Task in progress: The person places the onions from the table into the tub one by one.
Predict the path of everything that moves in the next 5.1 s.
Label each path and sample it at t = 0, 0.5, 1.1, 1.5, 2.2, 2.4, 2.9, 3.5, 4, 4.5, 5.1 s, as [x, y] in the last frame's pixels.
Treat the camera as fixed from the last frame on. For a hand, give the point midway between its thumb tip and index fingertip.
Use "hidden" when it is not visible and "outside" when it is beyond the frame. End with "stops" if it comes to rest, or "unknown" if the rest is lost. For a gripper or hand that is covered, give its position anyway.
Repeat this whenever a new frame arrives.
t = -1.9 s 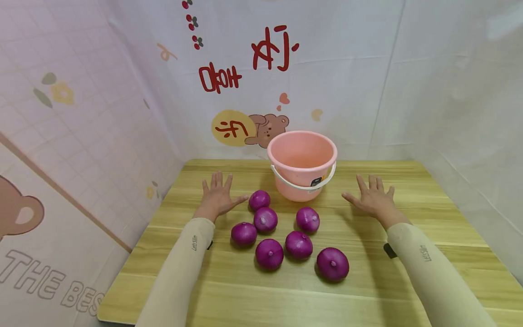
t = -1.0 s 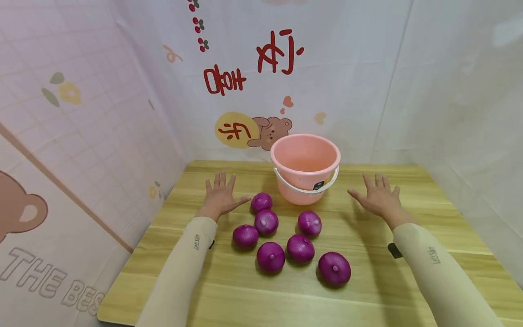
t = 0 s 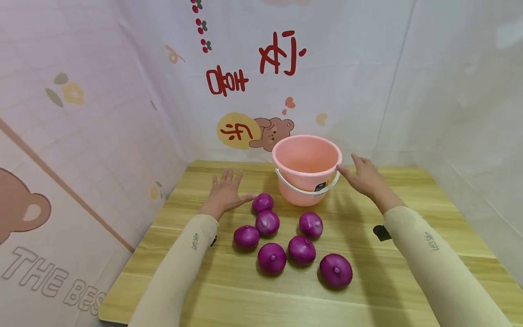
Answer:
purple onion: [262, 203] [262, 203] [262, 203] [262, 203] [262, 203] [263, 203] [262, 203] [259, 193] [257, 166] [275, 147] [296, 144]
right hand: [347, 159] [335, 159] stops

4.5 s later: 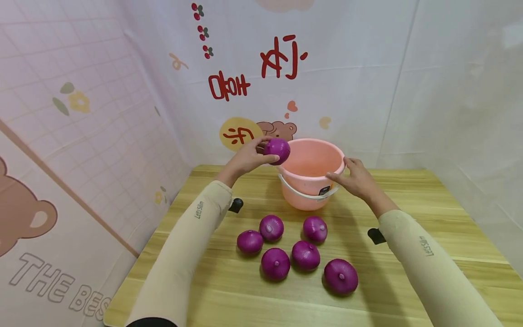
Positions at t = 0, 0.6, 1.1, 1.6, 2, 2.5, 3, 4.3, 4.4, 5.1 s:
purple onion: [277, 151] [298, 148] [307, 158] hidden hidden hidden hidden hidden hidden hidden
purple onion: [250, 242] [250, 242] [250, 242] [250, 242] [250, 242] [250, 242] [250, 242] [250, 241] [249, 241] [253, 207]
left hand: [276, 148] [299, 145] [308, 147] [302, 145] [285, 155] [268, 180] [253, 211] [250, 241] [249, 240] [254, 208]

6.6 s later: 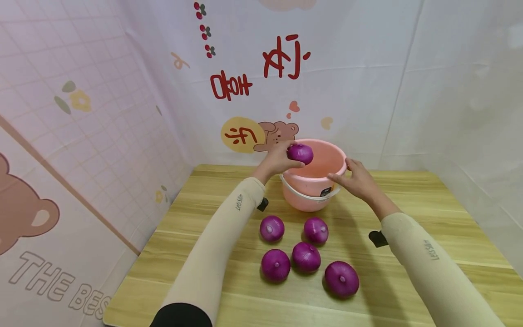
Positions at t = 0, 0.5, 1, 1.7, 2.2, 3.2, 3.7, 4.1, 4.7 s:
purple onion: [300, 154] [297, 176] stops
left hand: [302, 154] [308, 151] [291, 151] [267, 182] [266, 209] [271, 225] [273, 227] stops

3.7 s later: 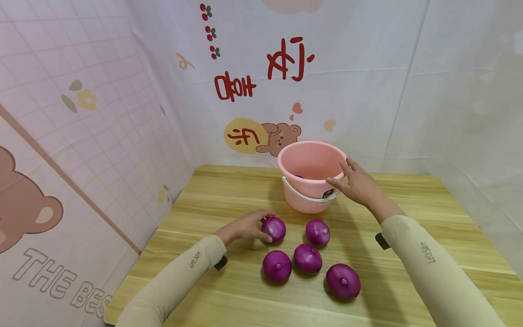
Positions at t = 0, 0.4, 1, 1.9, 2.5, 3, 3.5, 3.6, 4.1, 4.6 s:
purple onion: [274, 230] [275, 230] [275, 230] [270, 202] [278, 169] [295, 154] [302, 177] stops
left hand: [275, 228] [276, 230] [277, 229] [271, 201] [279, 168] [296, 152] [301, 148] [301, 148] [294, 159] [283, 193]

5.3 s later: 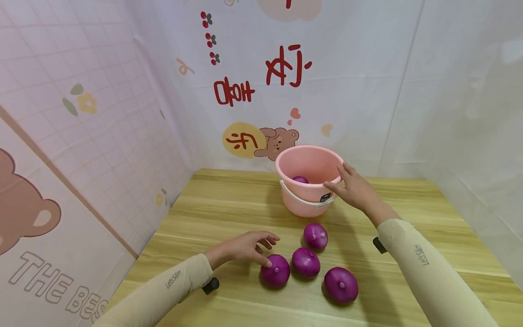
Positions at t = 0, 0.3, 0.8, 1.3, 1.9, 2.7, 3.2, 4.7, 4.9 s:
purple onion: [275, 271] [275, 271] [276, 270] [276, 244] [279, 210] [294, 173] [296, 160] [316, 181] [316, 181]
left hand: [277, 254] [278, 262] [280, 267] [280, 242] [282, 207] [295, 167] [298, 155] [297, 159] [292, 165]

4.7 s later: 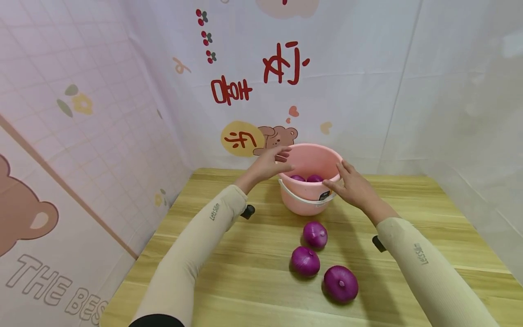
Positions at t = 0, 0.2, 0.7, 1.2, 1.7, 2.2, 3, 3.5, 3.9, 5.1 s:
purple onion: [306, 261] [306, 261] [306, 261] [306, 261] [306, 261] [307, 262] [306, 237] [306, 213] [308, 187] [306, 174]
left hand: [295, 158] [290, 164] [291, 197] [299, 241] [306, 259] [308, 261] [307, 237] [307, 212] [308, 185] [298, 156]

